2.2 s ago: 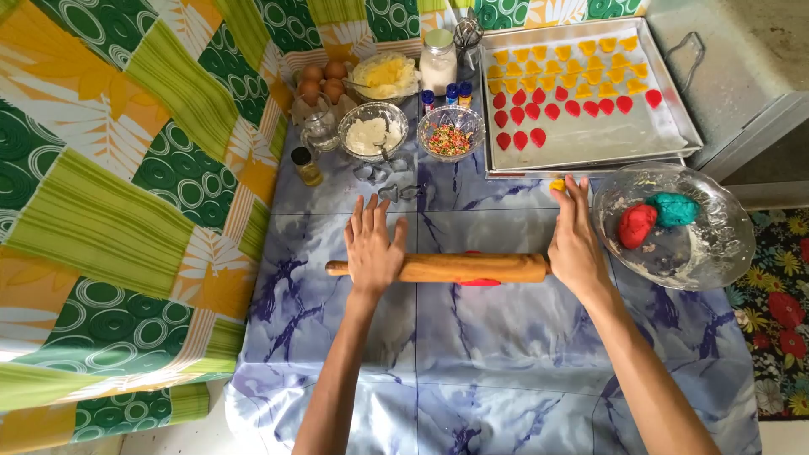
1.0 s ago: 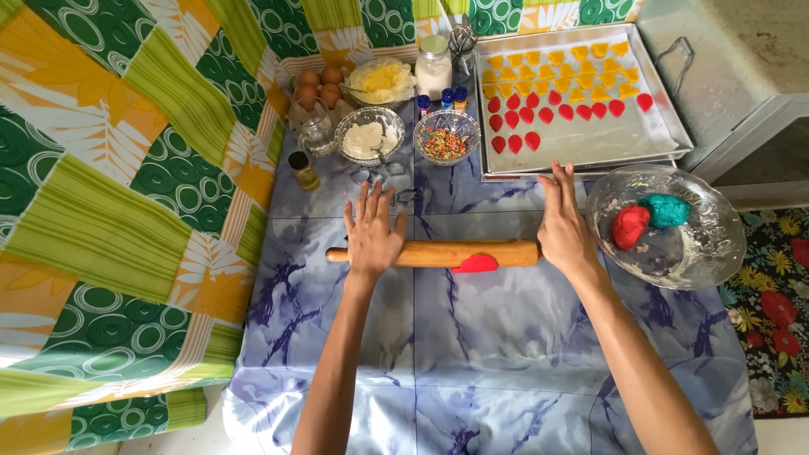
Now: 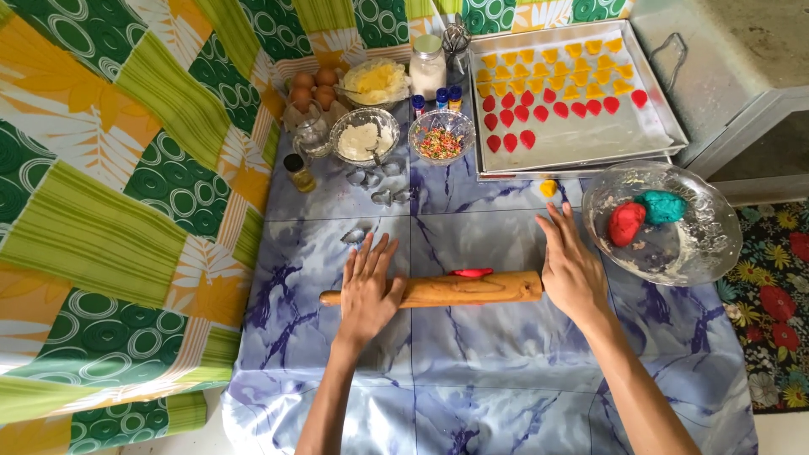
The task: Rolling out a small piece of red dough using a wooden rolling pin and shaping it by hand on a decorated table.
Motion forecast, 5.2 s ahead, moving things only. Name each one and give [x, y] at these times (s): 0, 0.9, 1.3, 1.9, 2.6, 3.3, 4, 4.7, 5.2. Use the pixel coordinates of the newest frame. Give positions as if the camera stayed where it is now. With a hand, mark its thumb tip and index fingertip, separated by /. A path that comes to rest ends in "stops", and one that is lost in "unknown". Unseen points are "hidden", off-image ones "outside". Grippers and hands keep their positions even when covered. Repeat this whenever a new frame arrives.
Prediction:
wooden rolling pin: [460, 289] [462, 314] [464, 314] [465, 318] [464, 319] [457, 256] [450, 251] [451, 264] [452, 276]
flattened piece of red dough: [473, 276] [476, 309] [476, 310] [472, 277] stops
left hand: [399, 279]/[398, 243] [398, 318]/[403, 282] [427, 335]/[415, 292] [424, 344]/[414, 307] [421, 341]/[415, 305] [407, 279]/[407, 241] [366, 201]/[373, 184] [350, 232]/[359, 190] [347, 248]/[360, 199]
right hand: [551, 248]/[537, 220] [556, 279]/[543, 262] [476, 336]/[471, 287] [467, 283]/[476, 282] [484, 284]/[472, 273] [530, 220]/[554, 256] [521, 184]/[520, 161] [541, 214]/[530, 177] [549, 237]/[534, 189]

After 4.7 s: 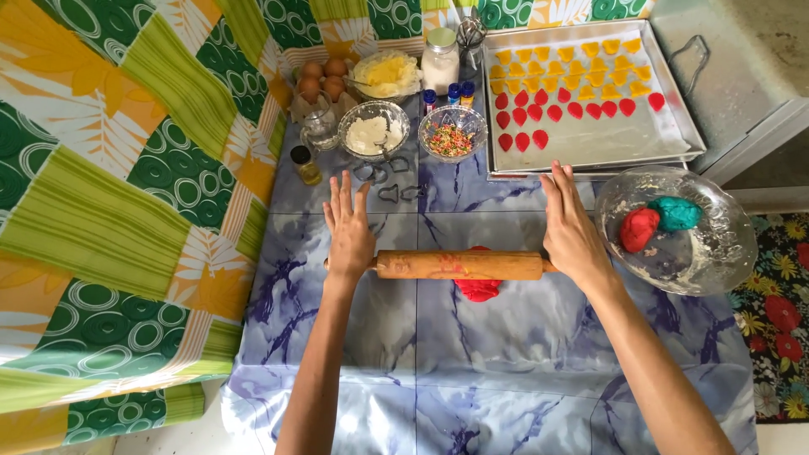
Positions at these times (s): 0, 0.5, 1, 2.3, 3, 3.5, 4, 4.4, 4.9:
wooden rolling pin: [459, 264] [460, 277] [462, 291] [464, 324] [463, 288] [461, 260] [461, 277] [463, 298] [465, 325]
flattened piece of red dough: [478, 284] [478, 284] [478, 284] [478, 284] [478, 284] [482, 262] [479, 271] stops
left hand: [356, 228]/[367, 186] [353, 245]/[368, 195] [349, 271]/[367, 214] [352, 314]/[373, 261] [353, 273]/[370, 221] [356, 228]/[375, 183] [358, 259]/[374, 204] [353, 285]/[371, 232] [353, 305]/[368, 267]
right hand: [552, 217]/[543, 179] [559, 240]/[547, 191] [563, 249]/[552, 208] [570, 292]/[561, 253] [570, 255]/[554, 209] [561, 228]/[547, 178] [567, 250]/[552, 201] [574, 271]/[553, 228] [587, 304]/[555, 261]

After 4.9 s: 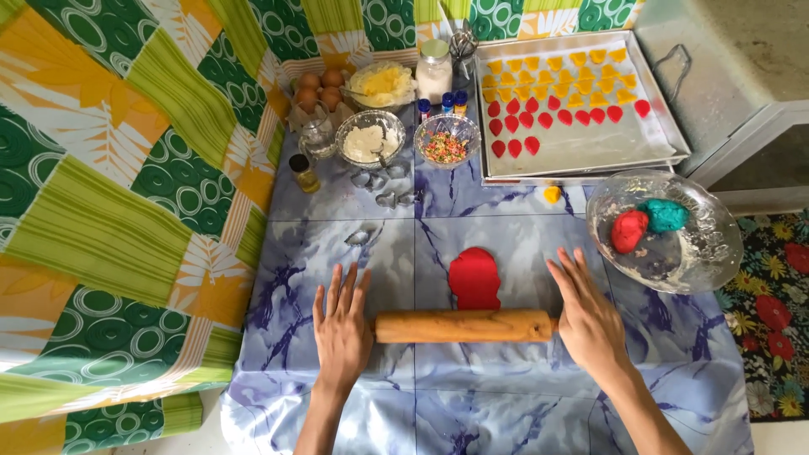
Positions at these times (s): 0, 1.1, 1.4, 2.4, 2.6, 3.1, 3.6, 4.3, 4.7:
wooden rolling pin: [463, 326] [462, 339] [463, 340] [466, 341] [465, 340] [462, 295] [458, 250] [458, 255] [459, 258]
left hand: [352, 308]/[367, 271] [381, 341]/[375, 332] [382, 340]/[377, 333] [380, 339]/[377, 330] [381, 337]/[379, 332] [382, 295]/[372, 296] [384, 243]/[375, 247] [372, 213]/[386, 189] [371, 216]/[374, 188]
right hand: [581, 304]/[550, 262] [479, 280]/[496, 258] [483, 273]/[484, 269] [494, 243]/[481, 215] [531, 272]/[546, 287] [541, 252]/[556, 282] [535, 214]/[547, 229] [535, 204]/[518, 176] [537, 202]/[527, 176]

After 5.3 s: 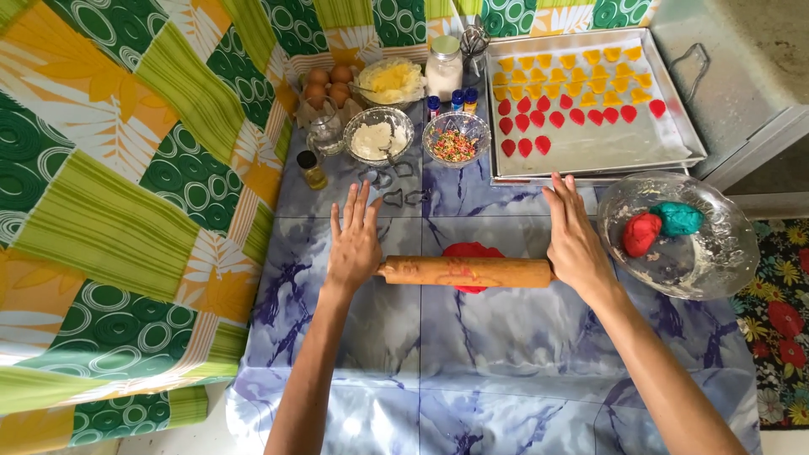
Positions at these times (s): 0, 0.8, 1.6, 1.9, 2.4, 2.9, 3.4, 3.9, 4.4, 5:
wooden rolling pin: [468, 272] [469, 289] [471, 292] [469, 272] [468, 255] [467, 242] [467, 235] [466, 228] [465, 234] [466, 251]
left hand: [369, 226]/[380, 201] [360, 268]/[380, 226] [363, 267]/[378, 234] [363, 239]/[378, 209] [369, 219]/[383, 189] [370, 196]/[384, 173] [370, 188]/[382, 166] [370, 181]/[381, 160] [369, 196]/[383, 145] [367, 228]/[381, 170]
right hand: [560, 237]/[544, 191] [560, 244]/[551, 212] [572, 246]/[564, 223] [564, 218]/[558, 196] [557, 205]/[544, 180] [554, 191]/[541, 162] [553, 186]/[542, 155] [555, 170]/[547, 143] [552, 187]/[544, 140] [556, 219]/[550, 163]

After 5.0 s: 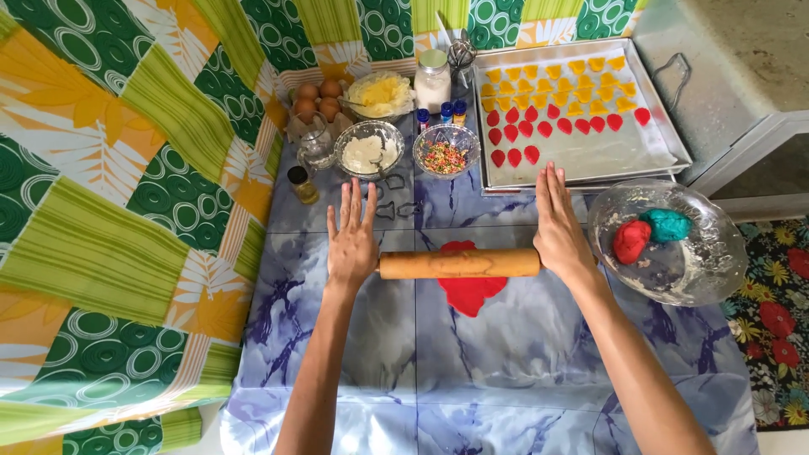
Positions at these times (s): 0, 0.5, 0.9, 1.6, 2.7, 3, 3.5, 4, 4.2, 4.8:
wooden rolling pin: [459, 263] [461, 284] [461, 296] [463, 315] [456, 248] [456, 240] [456, 241] [455, 259] [456, 268] [459, 288]
left hand: [360, 242]/[372, 184] [358, 270]/[362, 212] [359, 284]/[361, 230] [354, 306]/[364, 256] [358, 225]/[371, 178] [357, 213]/[371, 167] [361, 216]/[373, 170] [357, 243]/[369, 189] [357, 255]/[367, 203] [362, 277]/[359, 231]
right hand: [548, 228]/[539, 173] [556, 257]/[545, 206] [559, 270]/[547, 223] [562, 289]/[550, 247] [545, 203]/[531, 159] [542, 192]/[529, 153] [540, 196]/[528, 156] [545, 225]/[533, 179] [549, 237]/[537, 192] [553, 262]/[544, 221]

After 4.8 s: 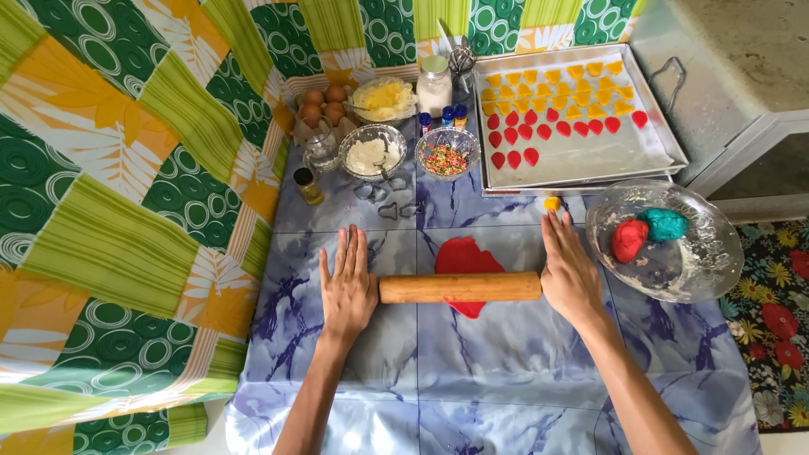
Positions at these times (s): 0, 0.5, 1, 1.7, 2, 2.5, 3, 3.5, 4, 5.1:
wooden rolling pin: [460, 287] [461, 302] [462, 305] [460, 273] [459, 287] [459, 283] [458, 262] [456, 246] [457, 255] [457, 257]
left hand: [366, 277]/[362, 231] [362, 296]/[360, 250] [362, 298]/[363, 254] [364, 258]/[368, 216] [364, 277]/[365, 232] [361, 274]/[365, 231] [361, 255]/[368, 210] [367, 229]/[367, 186] [362, 238]/[367, 197] [366, 244]/[362, 201]
right hand: [553, 262]/[544, 221] [558, 281]/[546, 240] [560, 285]/[544, 243] [551, 245]/[540, 199] [555, 263]/[541, 220] [556, 260]/[538, 217] [547, 236]/[539, 189] [545, 214]/[539, 170] [551, 225]/[544, 183] [549, 238]/[533, 197]

